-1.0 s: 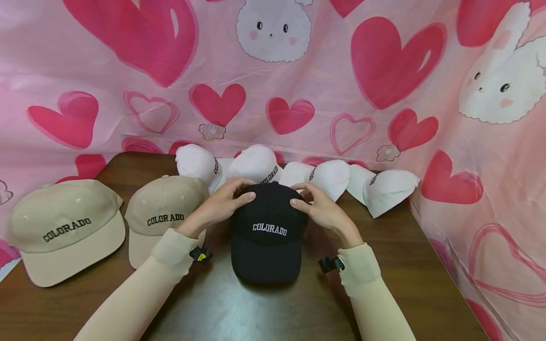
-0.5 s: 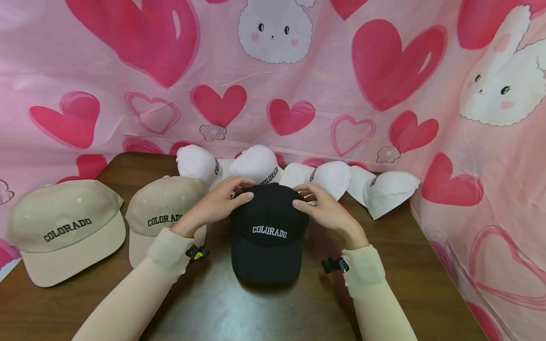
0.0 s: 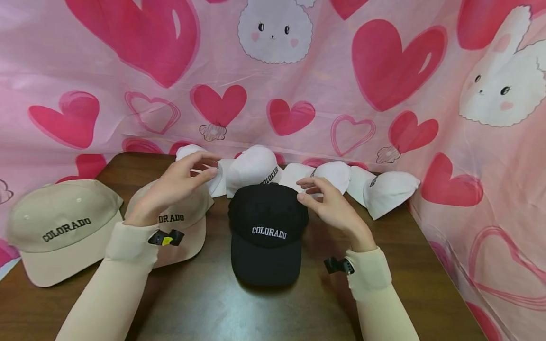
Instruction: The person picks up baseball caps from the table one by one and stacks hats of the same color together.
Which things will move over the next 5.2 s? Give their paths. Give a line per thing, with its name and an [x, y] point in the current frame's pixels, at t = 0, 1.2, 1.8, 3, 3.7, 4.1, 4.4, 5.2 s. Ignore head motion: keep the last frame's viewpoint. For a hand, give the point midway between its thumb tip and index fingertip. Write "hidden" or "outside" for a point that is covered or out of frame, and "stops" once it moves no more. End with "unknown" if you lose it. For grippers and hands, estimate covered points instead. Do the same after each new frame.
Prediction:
beige baseball cap: [171, 221] [171, 221] [171, 221] [170, 217] [178, 235] [173, 232] [165, 231] [158, 236]
left hand: [216, 166] [152, 173] [154, 186] [153, 180] [159, 190] [150, 189] [143, 186] [145, 194]
right hand: [299, 191] [252, 203] [246, 207] [207, 193] [207, 206] [203, 205] [194, 202] [189, 213]

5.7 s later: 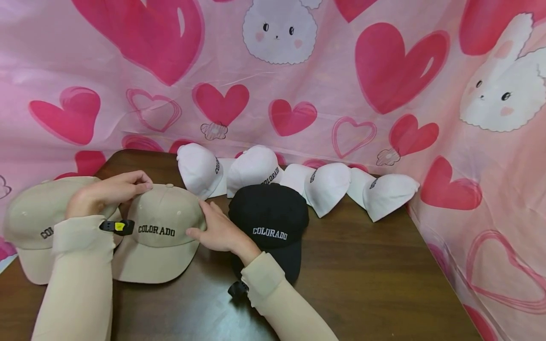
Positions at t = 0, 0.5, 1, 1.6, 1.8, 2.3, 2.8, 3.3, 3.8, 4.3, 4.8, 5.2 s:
beige baseball cap: [43, 224] [43, 224] [43, 224] [43, 224] [83, 215] [82, 213] [83, 180] [122, 175] [173, 203] [177, 227] [180, 232] [173, 233]
left hand: [146, 189] [145, 183] [108, 161] [62, 176] [63, 182] [53, 175] [46, 134] [72, 130] [154, 162] [185, 189] [188, 196] [163, 190]
right hand: [188, 215] [188, 211] [190, 205] [195, 200] [193, 200] [193, 200] [194, 197] [204, 181] [205, 173] [190, 191] [188, 203] [190, 199]

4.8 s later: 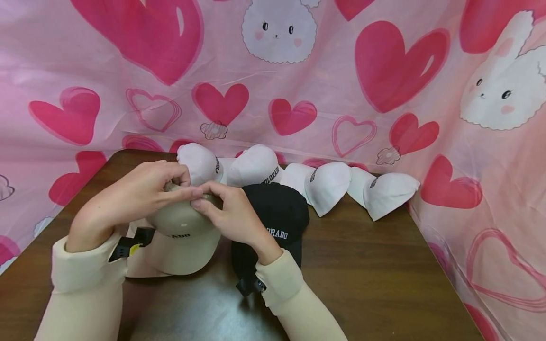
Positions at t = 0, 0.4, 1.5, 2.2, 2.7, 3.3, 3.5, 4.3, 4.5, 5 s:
beige baseball cap: [180, 233] [173, 234] [160, 222] [159, 223] [157, 226] [154, 228] [153, 228] [137, 214] stops
left hand: [188, 196] [163, 190] [140, 176] [148, 179] [146, 185] [140, 189] [135, 190] [133, 162] [149, 154] [199, 157]
right hand: [188, 203] [191, 199] [195, 190] [198, 197] [195, 204] [192, 215] [189, 220] [237, 191] [273, 177] [342, 161]

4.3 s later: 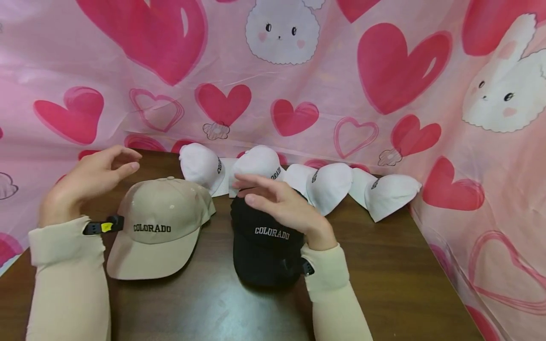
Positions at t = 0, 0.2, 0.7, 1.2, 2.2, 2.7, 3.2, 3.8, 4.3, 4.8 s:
white baseball cap: [325, 185] [325, 185] [325, 185] [325, 185] [326, 184] [353, 166] [373, 174] [378, 234] [373, 246] [375, 244]
left hand: [137, 161] [152, 153] [202, 157] [235, 172] [242, 178] [242, 177] [276, 185] [339, 183] [354, 210] [364, 206]
right hand: [239, 191] [275, 177] [344, 162] [360, 178] [339, 179] [369, 160] [403, 161] [387, 197] [389, 211] [395, 208]

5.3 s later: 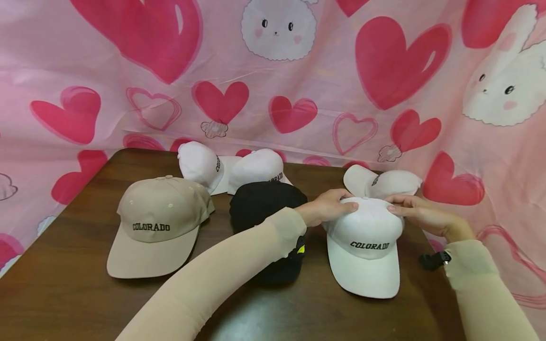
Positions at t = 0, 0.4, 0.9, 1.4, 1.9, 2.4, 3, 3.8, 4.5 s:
white baseball cap: [258, 168] [258, 168] [258, 168] [258, 168] [258, 168] [258, 168] [266, 168] [261, 158] [270, 127]
left hand: [360, 206] [350, 205] [347, 202] [317, 164] [255, 145] [237, 160] [238, 166] [243, 155] [229, 127]
right hand: [387, 211] [381, 216] [379, 215] [381, 206] [362, 185] [338, 180] [324, 186] [321, 188] [326, 183]

